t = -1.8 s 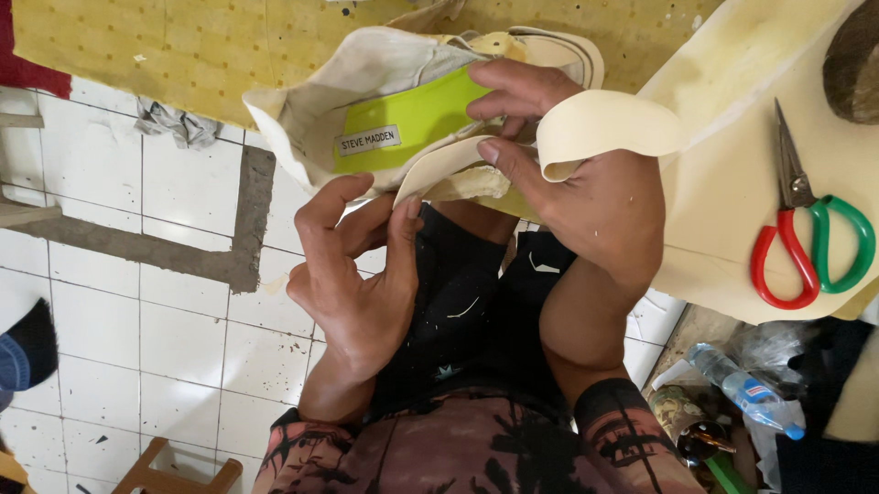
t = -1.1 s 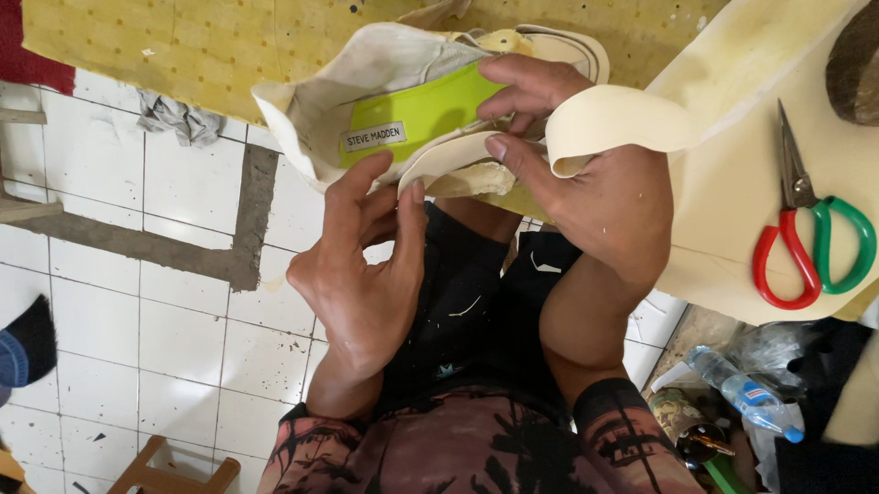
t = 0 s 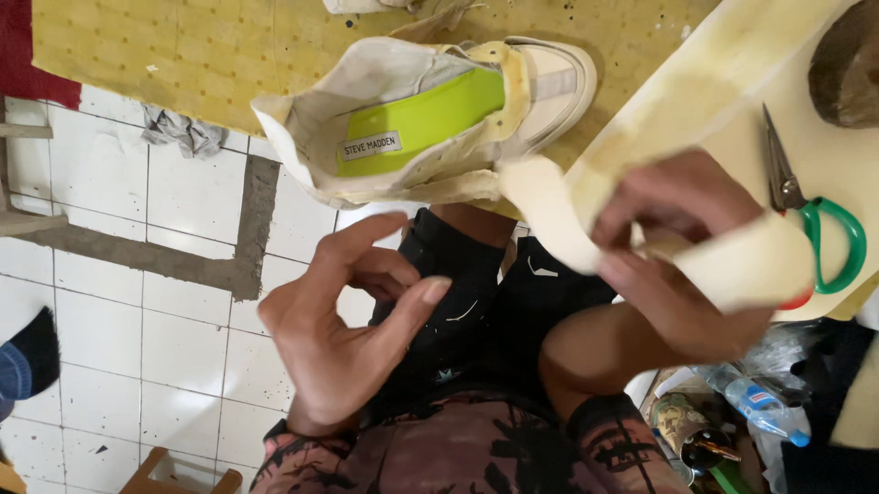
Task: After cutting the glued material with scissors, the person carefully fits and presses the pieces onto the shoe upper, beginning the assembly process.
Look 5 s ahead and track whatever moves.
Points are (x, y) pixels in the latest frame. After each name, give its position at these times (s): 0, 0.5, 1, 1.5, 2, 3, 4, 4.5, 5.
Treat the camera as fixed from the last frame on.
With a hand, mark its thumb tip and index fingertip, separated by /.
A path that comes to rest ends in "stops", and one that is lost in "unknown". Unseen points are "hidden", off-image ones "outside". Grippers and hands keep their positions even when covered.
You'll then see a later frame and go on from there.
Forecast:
cream sneaker with lime-green insole: (423, 121) (467, 127) (479, 172) (445, 175) stops
U-shaped cream leather piece: (659, 261) (552, 404) (582, 357) (670, 349) (593, 216) (559, 173) (557, 145) (545, 163) (541, 174)
left hand: (443, 280)/(400, 233) (472, 141)/(488, 133) (531, 223)/(513, 217) (602, 406)/(605, 340) (522, 263)/(528, 238) (474, 220)/(473, 207) (506, 220)/(496, 202) (468, 230)/(456, 198) (464, 236)/(459, 202)
right hand: (599, 261)/(605, 252) (538, 408)/(531, 398) (561, 386)/(556, 343) (649, 368)/(677, 286) (599, 225)/(615, 187) (556, 198)/(585, 187) (591, 111)/(601, 102) (542, 152)/(549, 117) (571, 212)/(564, 204)

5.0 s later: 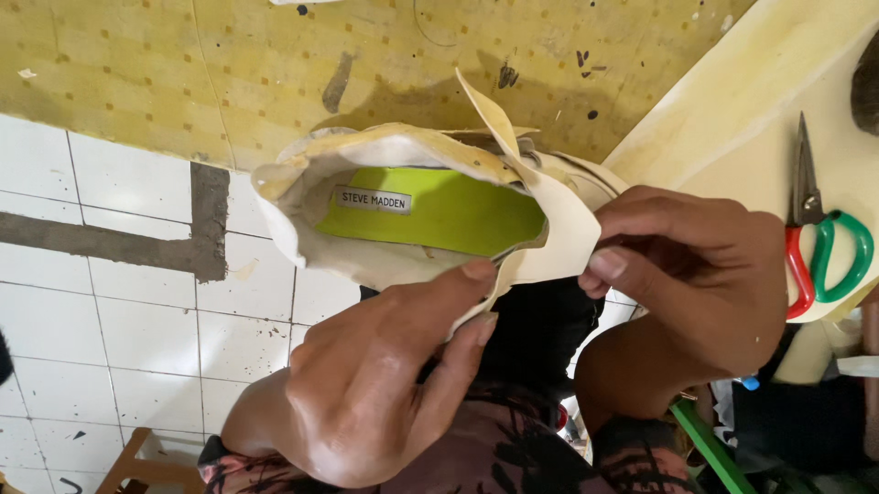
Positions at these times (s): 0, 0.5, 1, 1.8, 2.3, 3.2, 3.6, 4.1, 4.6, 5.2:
U-shaped cream leather piece: (570, 231) (560, 288) outside outside (669, 491) outside (741, 369) (672, 226) (582, 233) (591, 221)
left hand: (481, 322)/(477, 286) (477, 405)/(471, 372) (454, 476)/(458, 469) outside/(650, 488) outside outside (493, 393)/(510, 370) (510, 353)/(520, 343) (474, 341)/(478, 328) (475, 321)/(471, 304)
right hand: (598, 266)/(587, 250) (568, 381)/(571, 352) (627, 405)/(599, 391) outside outside/(677, 434) (576, 424)/(734, 465) (608, 316)/(653, 293) (651, 253)/(756, 196) (584, 266)/(686, 168) (581, 268)/(741, 159)

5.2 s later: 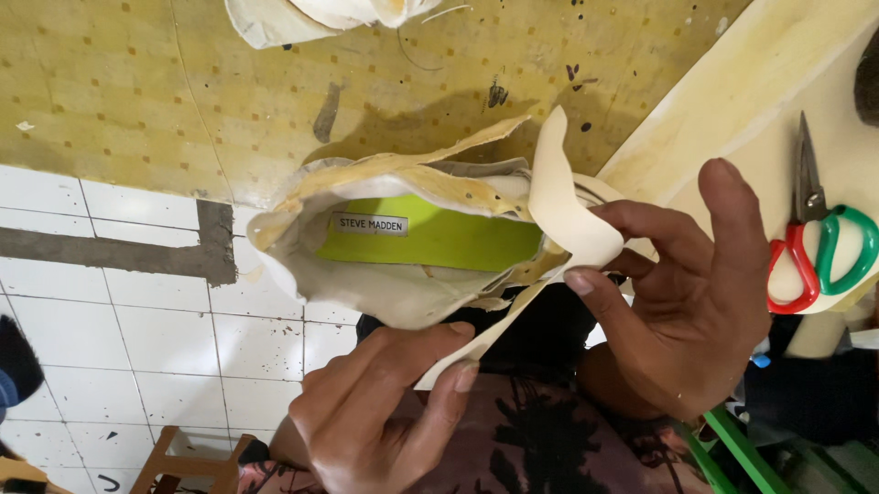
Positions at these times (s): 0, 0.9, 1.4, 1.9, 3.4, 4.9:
U-shaped cream leather piece: (580, 250) (553, 240) (558, 239) (557, 244) (548, 261) (555, 253)
left hand: (468, 361)/(464, 342) (474, 340)/(454, 317) (471, 347)/(437, 321) (463, 354)/(430, 331) (455, 352)/(410, 325) (471, 390)/(481, 392)
right hand: (576, 286)/(728, 181) (562, 260)/(681, 135) (580, 285)/(701, 203) (567, 275)/(715, 149) (559, 298)/(690, 156) (568, 296)/(694, 186)

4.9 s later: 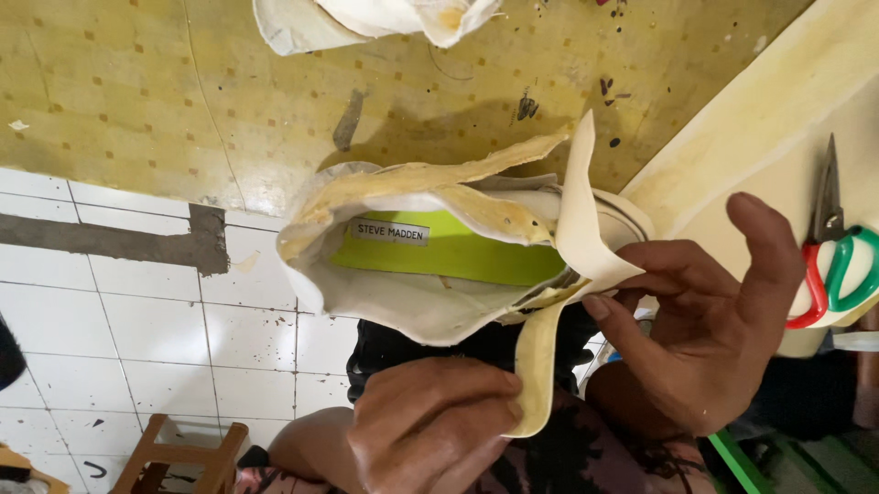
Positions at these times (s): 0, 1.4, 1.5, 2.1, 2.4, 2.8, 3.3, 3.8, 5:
U-shaped cream leather piece: (593, 274) (607, 262) (605, 261) (607, 262) (620, 258) (602, 295) (621, 317) (631, 322) (613, 295)
left hand: (516, 423)/(520, 419) (564, 459)/(529, 391) (567, 462)/(537, 381) (541, 459)/(531, 396) (553, 468)/(547, 388) (583, 449)/(582, 367) (593, 361)/(619, 365) (600, 332)/(581, 350) (603, 356)/(592, 363)
right hand: (595, 312)/(736, 209) (611, 333)/(641, 319) (614, 332)/(643, 316) (586, 355)/(626, 309) (617, 291)/(819, 342) (624, 301)/(776, 312) (626, 306)/(743, 300) (623, 297)/(820, 302) (601, 315)/(582, 326)

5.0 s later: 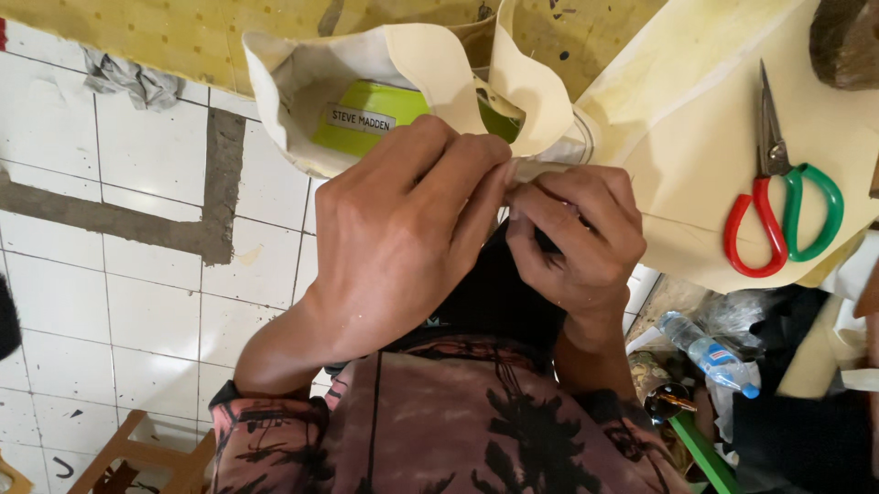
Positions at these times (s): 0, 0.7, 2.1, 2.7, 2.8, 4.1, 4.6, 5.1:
cream sneaker with lime-green insole: (405, 106) (405, 106) (405, 106) (418, 116) (424, 102) (465, 97) (482, 42) outside
U-shaped cream leather piece: (529, 137) (534, 111) (537, 169) (530, 180) (534, 177) (363, 140) (361, 55) (422, 32)
long cream strip with yellow glue: (659, 66) (659, 66) (659, 66) (659, 66) (659, 66) hidden hidden outside
left hand: (503, 157)/(497, 173) (498, 133)/(494, 142) (396, 263)/(390, 259) (277, 110)/(252, 29) (340, 90)/(251, 13) (594, 81)/(669, 35) outside (404, 69)/outside
right hand: (535, 196)/(514, 201) (497, 196)/(493, 207) (555, 212)/(548, 186) (539, 228)/(528, 198) (538, 228)/(527, 198) unknown

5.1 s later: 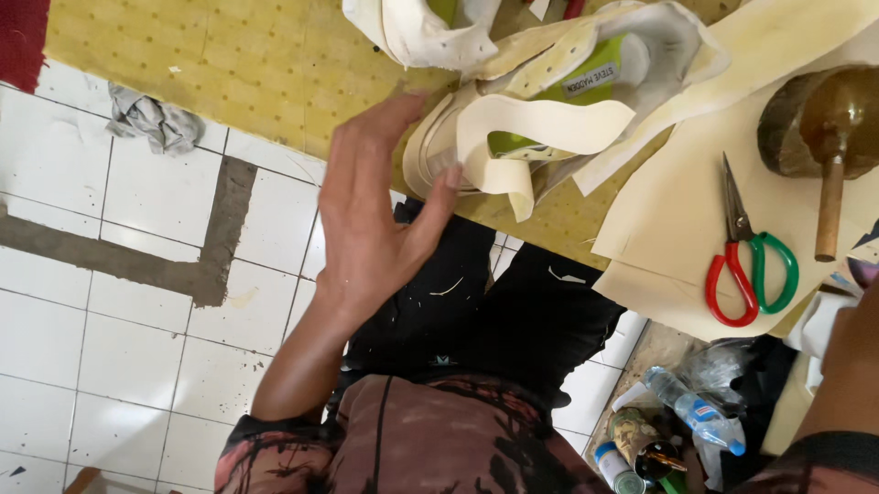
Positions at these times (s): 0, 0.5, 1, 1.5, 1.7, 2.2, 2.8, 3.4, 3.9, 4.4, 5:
cream sneaker with lime-green insole: (563, 96) (562, 102) (463, 184) (457, 187) (455, 197) (440, 232) (435, 222) (440, 211) (461, 194) (445, 217) (445, 225)
U-shaped cream leather piece: (474, 144) (472, 154) (374, 243) (370, 245) (374, 249) (372, 249) (376, 238) (373, 244) (398, 265) (380, 258) (373, 251)
long cream strip with yellow glue: (735, 66) (745, 65) (743, 45) (718, 52) (718, 52) (718, 52) (718, 52) (718, 52) (718, 52) hidden hidden
left hand: (456, 167)/(422, 113) (487, 205)/(441, 102) (397, 276)/(332, 199) (369, 238)/(354, 194) (378, 226)/(367, 187) (373, 226)/(362, 183) (377, 218)/(352, 168) (374, 234)/(351, 188) (384, 264)/(382, 249) (362, 243)/(363, 247) (349, 233)/(354, 249)
right hand: (860, 91)/(847, 103) (582, 337)/(581, 339) (667, 323)/(661, 330) (606, 188)/(612, 174) (462, 275)/(459, 208) (406, 178)/(395, 182) (409, 197)/(389, 156) (439, 184)/(448, 164) (464, 238)/(429, 192) (432, 219)/(449, 199) (412, 213)/(429, 199)

